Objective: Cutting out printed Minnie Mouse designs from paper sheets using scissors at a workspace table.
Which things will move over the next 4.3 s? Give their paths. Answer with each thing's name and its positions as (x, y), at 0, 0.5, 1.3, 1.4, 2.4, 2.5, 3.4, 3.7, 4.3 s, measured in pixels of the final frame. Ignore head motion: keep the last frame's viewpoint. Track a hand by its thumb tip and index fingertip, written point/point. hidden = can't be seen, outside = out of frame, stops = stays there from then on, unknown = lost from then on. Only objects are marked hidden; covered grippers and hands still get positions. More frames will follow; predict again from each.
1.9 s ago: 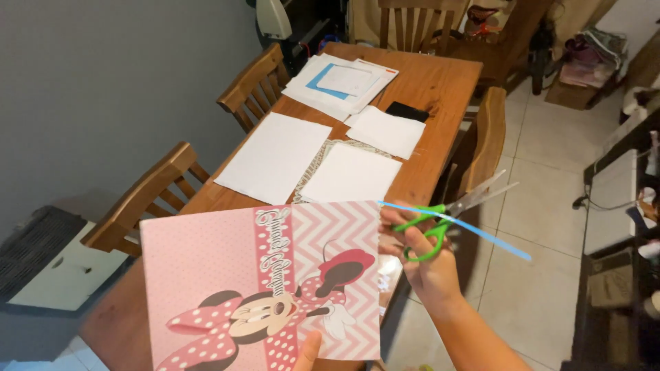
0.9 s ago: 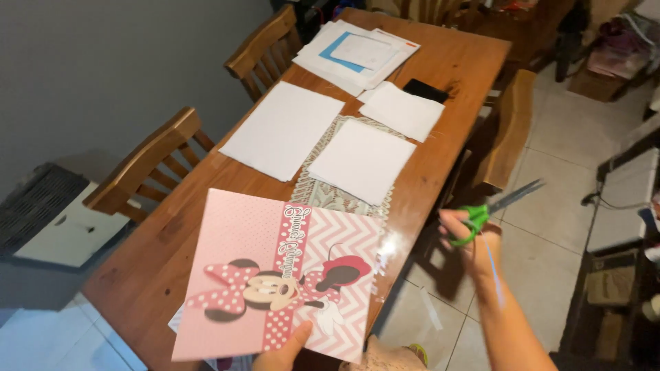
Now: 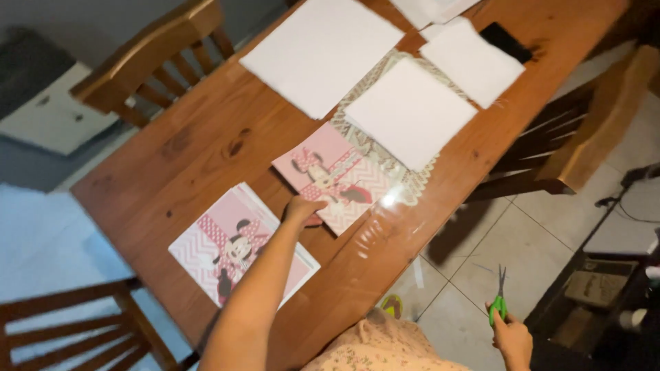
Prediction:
green-handled scissors: (499, 299) (481, 293) (414, 288) (396, 278) (323, 239) (325, 237) (328, 242) (327, 242) (314, 255)
left hand: (328, 203)/(317, 203) (299, 251)/(295, 243) (289, 298)/(280, 273) (290, 297)/(280, 273) (291, 298)/(279, 275) (291, 298)/(280, 274) (296, 295)/(278, 275) (299, 293)/(279, 275) (282, 286)/(281, 288)
right hand: (490, 304)/(490, 325) (475, 303)/(481, 308) (407, 292)/(403, 290) (390, 288)/(383, 283) (309, 245)/(315, 247) (309, 242)/(316, 244) (304, 255)/(313, 251) (306, 252)/(316, 252) (296, 273)/(310, 257)

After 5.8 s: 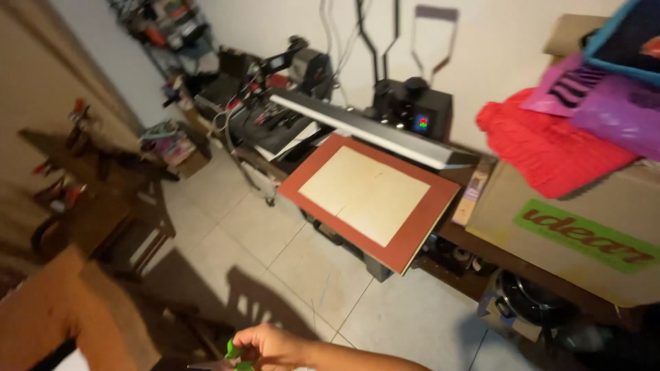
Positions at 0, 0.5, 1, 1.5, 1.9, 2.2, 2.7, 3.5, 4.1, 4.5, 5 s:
green-handled scissors: (229, 361) (276, 290) outside outside outside outside outside outside outside outside outside
right hand: outside/(232, 363) (268, 313)/(276, 299) outside outside outside outside outside outside outside outside outside

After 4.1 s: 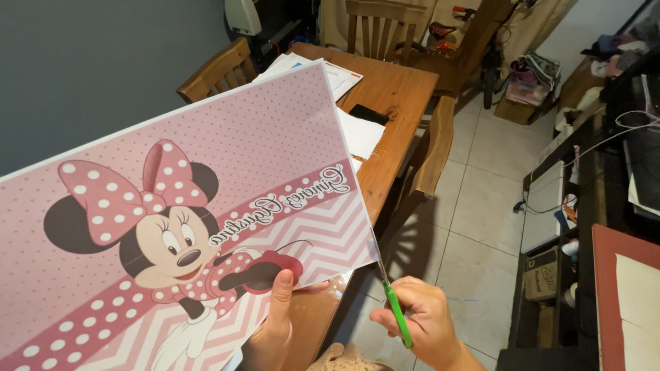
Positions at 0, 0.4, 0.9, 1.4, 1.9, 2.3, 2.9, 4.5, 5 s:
green-handled scissors: (388, 289) (386, 284) (388, 280) (400, 294) (400, 295) (410, 293) (412, 283) (435, 280) (446, 247)
pink Minnie Mouse printed sheet: (184, 232) (190, 233) (198, 233) (214, 242) (212, 242) (227, 256) (232, 264) (248, 276) (281, 268)
left hand: (288, 270)/(312, 285) (285, 265)/(308, 286) (295, 274)/(310, 284) (309, 283)/(326, 294) (311, 286)/(321, 295) (316, 296)/(333, 311) (324, 315)/(336, 297) (311, 316)/(322, 326) unknown
right hand: (371, 314)/(399, 329) (369, 299)/(399, 321) (373, 289)/(391, 318) (388, 303)/(392, 309) (387, 302)/(392, 313) (380, 296)/(389, 298) (380, 290)/(381, 283) (392, 278)/(400, 279) (417, 255)/(419, 272)

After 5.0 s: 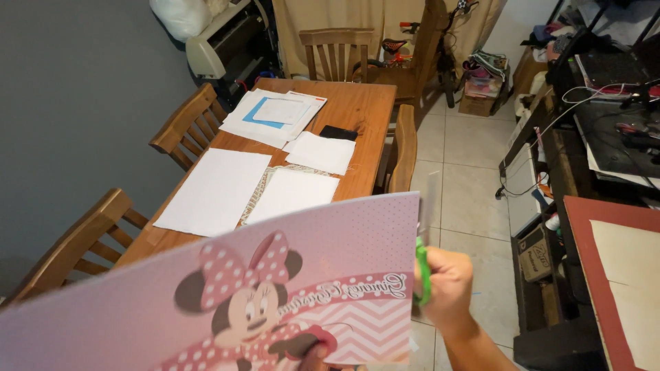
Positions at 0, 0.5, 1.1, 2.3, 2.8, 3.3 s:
green-handled scissors: (423, 250) (423, 188) (403, 234) (375, 314) stops
pink Minnie Mouse printed sheet: (276, 301) (323, 277) (277, 254) hidden hidden hidden
right hand: (398, 263)/(404, 279) (380, 225)/(387, 196) (366, 245)/(377, 234) (368, 356)/(378, 347) stops

